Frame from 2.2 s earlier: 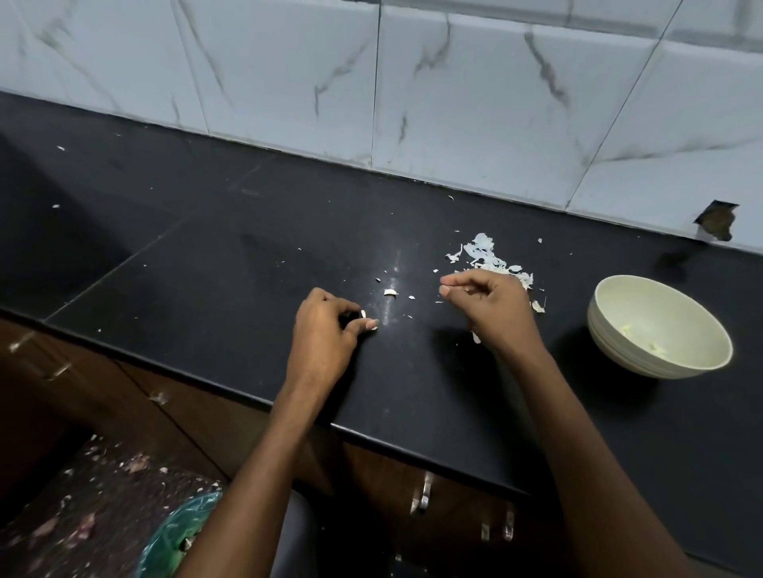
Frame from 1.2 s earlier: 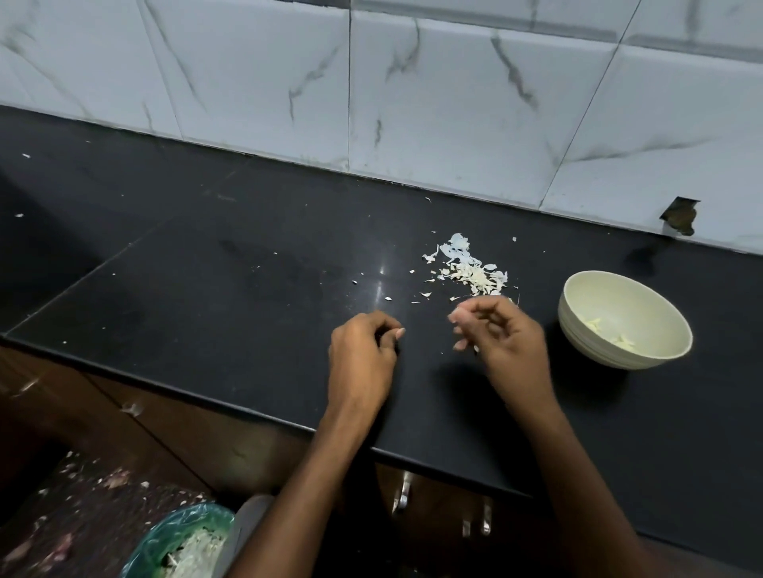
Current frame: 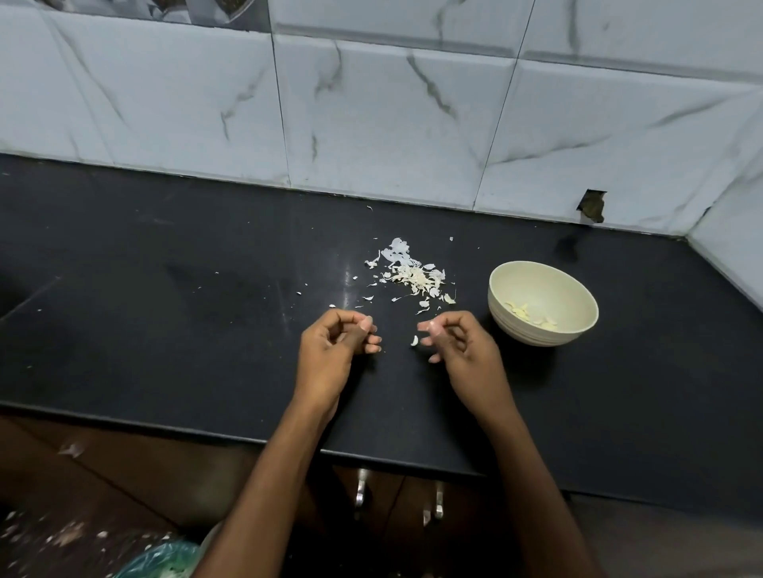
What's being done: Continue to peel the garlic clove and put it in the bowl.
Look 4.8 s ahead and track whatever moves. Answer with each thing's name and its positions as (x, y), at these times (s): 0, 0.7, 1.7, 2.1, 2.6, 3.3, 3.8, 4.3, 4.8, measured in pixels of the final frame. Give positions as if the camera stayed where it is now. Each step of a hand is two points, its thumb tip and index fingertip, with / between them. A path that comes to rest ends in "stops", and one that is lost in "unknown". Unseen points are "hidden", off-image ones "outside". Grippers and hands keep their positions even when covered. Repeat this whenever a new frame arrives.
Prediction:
small pale garlic clove: (414, 341) (407, 327) (397, 331) (402, 323) (401, 332) (394, 344) (393, 333) (393, 332) (442, 310)
left hand: (366, 325)/(366, 327) (389, 341)/(387, 328) (391, 334)/(392, 328) (390, 334)/(393, 326) (394, 333)/(398, 328) (389, 351)/(401, 348) (387, 337)/(397, 338) (390, 340)/(398, 337) (384, 333)/(381, 316)
right hand: (432, 327)/(433, 329) (412, 333)/(409, 323) (405, 340)/(401, 322) (403, 334)/(403, 314) (403, 340)/(401, 322) (419, 355)/(405, 348) (401, 333)/(404, 324) (402, 334)/(398, 327) (441, 320)/(433, 309)

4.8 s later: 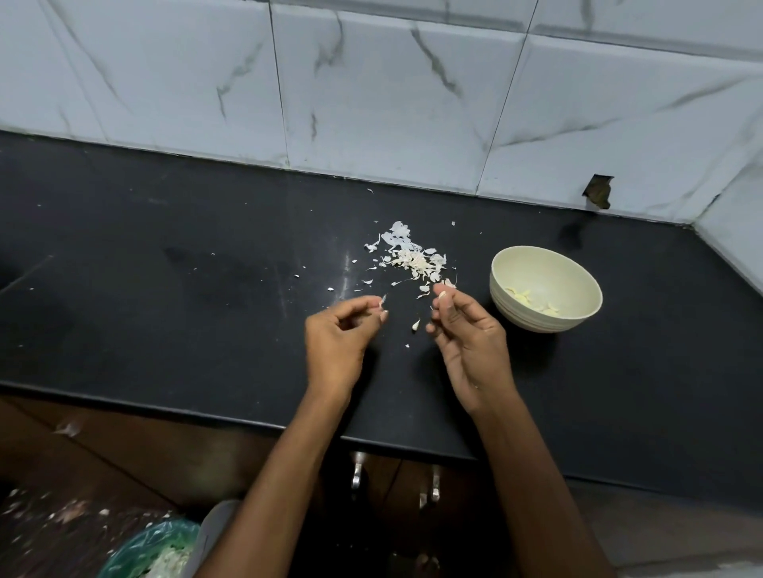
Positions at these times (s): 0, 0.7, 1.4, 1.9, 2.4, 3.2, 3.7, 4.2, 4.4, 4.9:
small pale garlic clove: (442, 294) (408, 307) (402, 314) (405, 312) (405, 315) (397, 315) (405, 314) (399, 317) stops
left hand: (383, 317)/(380, 300) (400, 318)/(401, 308) (393, 320)/(400, 317) (395, 322)/(403, 319) (396, 322)/(402, 320) (392, 323)/(399, 321) (383, 326)/(382, 301) (392, 324)/(398, 317) (391, 325)/(399, 318) (393, 326)/(400, 324)
right hand: (441, 304)/(434, 293) (418, 315)/(412, 305) (409, 319)/(404, 313) (412, 319)/(408, 312) (413, 322)/(408, 314) (402, 325)/(401, 315) (408, 325)/(405, 315) (407, 327)/(402, 316) stops

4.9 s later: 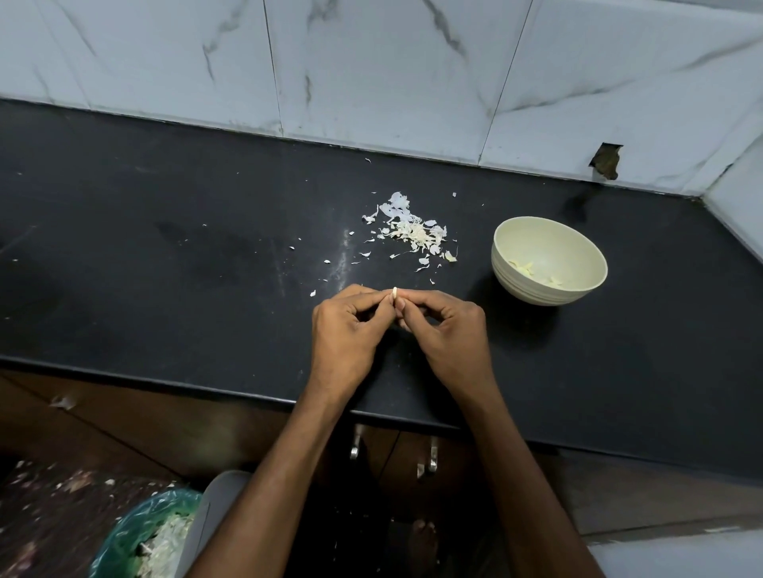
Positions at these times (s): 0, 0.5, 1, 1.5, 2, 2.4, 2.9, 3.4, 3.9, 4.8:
small pale garlic clove: (395, 293) (391, 296) (395, 295) (391, 297) (394, 299) (522, 258) hidden hidden hidden hidden
thin garlic clove: hidden hidden hidden hidden hidden (415, 296) (415, 296) (405, 275) (400, 277) (387, 285)
left hand: (392, 298)/(399, 296) (388, 302)/(396, 296) (387, 299)/(395, 295) (387, 298)/(396, 303) (394, 302)/(397, 304) (398, 282)/(399, 285) (355, 286)/(385, 262) (353, 263)/(352, 245) (387, 277)/(393, 265) (384, 292)/(382, 293)
right hand: (404, 304)/(396, 289) (400, 305)/(392, 293) (406, 298)/(398, 300) (403, 298)/(398, 300) (403, 307)/(400, 301) (535, 260)/(528, 246) (468, 268)/(457, 258) (406, 282)/(410, 283) (403, 285)/(405, 273) (398, 292)/(393, 287)

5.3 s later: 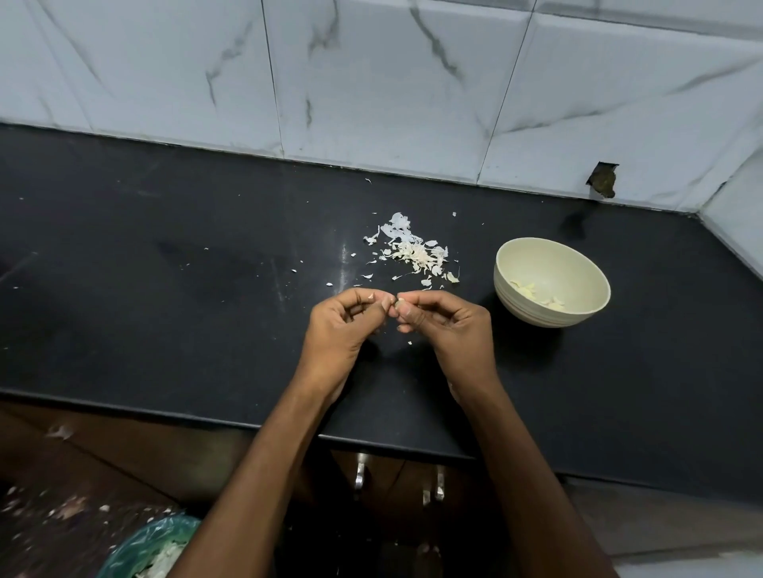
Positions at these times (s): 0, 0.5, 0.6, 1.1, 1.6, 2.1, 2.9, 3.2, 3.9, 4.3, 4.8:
thin garlic clove: (395, 301) (397, 301) (396, 301) (392, 308) (393, 312) (398, 305) (391, 314) (386, 311) (416, 311) (407, 312) (405, 313)
left hand: (387, 305)/(391, 301) (392, 309)/(394, 306) (390, 308)/(393, 305) (389, 313)/(393, 309) (389, 317)/(394, 310) (394, 309)/(394, 307) (386, 312)/(387, 305) (381, 313)/(385, 304) (396, 316)/(402, 307) (398, 314)/(406, 319) (398, 313)/(405, 318)
right hand: (404, 309)/(402, 298) (408, 303)/(405, 301) (406, 304)/(401, 303) (394, 311)/(393, 312) (398, 313)/(394, 314) (401, 309)/(398, 309) (397, 317)/(390, 310) (392, 320)/(387, 307) (418, 322)/(421, 312) (410, 322)/(410, 311) (412, 323)/(411, 312)

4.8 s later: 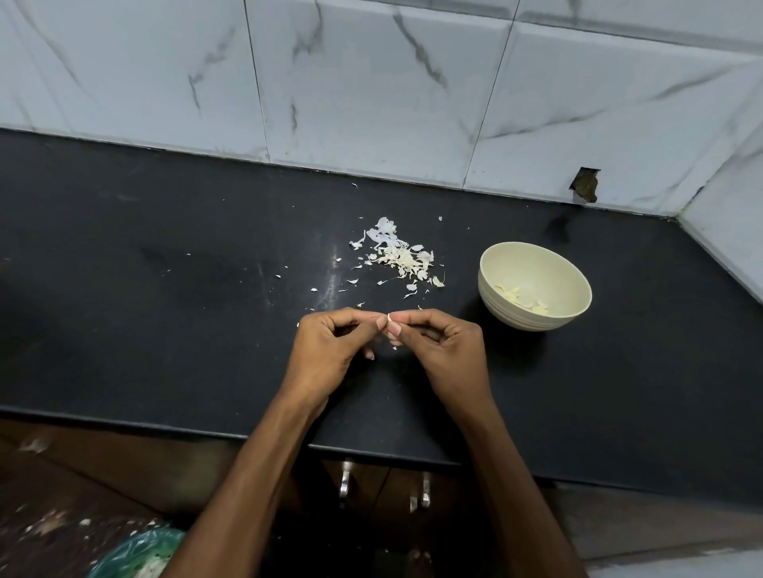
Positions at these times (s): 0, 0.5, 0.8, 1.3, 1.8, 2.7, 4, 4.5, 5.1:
thin garlic clove: (389, 318) (472, 279) (544, 266) hidden hidden hidden hidden hidden hidden
small white garlic clove: hidden hidden hidden (354, 322) (353, 312) (381, 308) (392, 295) (379, 302) (374, 306)
left hand: (381, 319)/(389, 323) (354, 324)/(366, 306) (349, 320)/(368, 297) (308, 303)/(315, 291) (300, 297)/(306, 283) (381, 313)/(391, 317) (374, 303)/(372, 291) (372, 308)/(374, 302) (367, 310)/(371, 303)
right hand: (396, 328)/(395, 317) (480, 292)/(478, 283) (550, 267)/(547, 258) (381, 310)/(369, 303) (361, 315)/(364, 315) (390, 311)/(387, 306) (397, 302)/(392, 291) (385, 311)/(385, 299) (380, 313)/(378, 304)

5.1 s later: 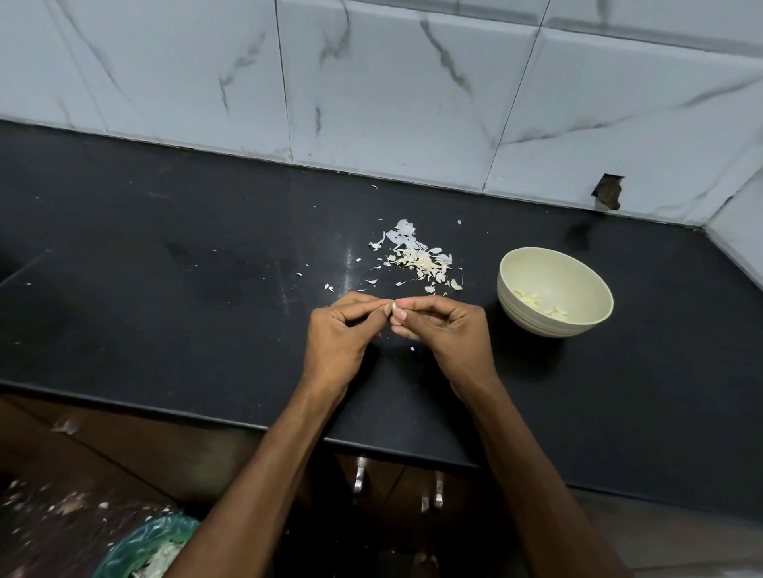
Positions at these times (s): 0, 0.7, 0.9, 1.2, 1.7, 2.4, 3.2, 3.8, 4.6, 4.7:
right hand: (399, 314)/(397, 305) (396, 308)/(392, 297) (397, 312)/(396, 302) (402, 313)/(394, 302) (403, 316)/(398, 306) (399, 317)/(395, 306) (409, 304)/(408, 291) (404, 309)/(402, 303) stops

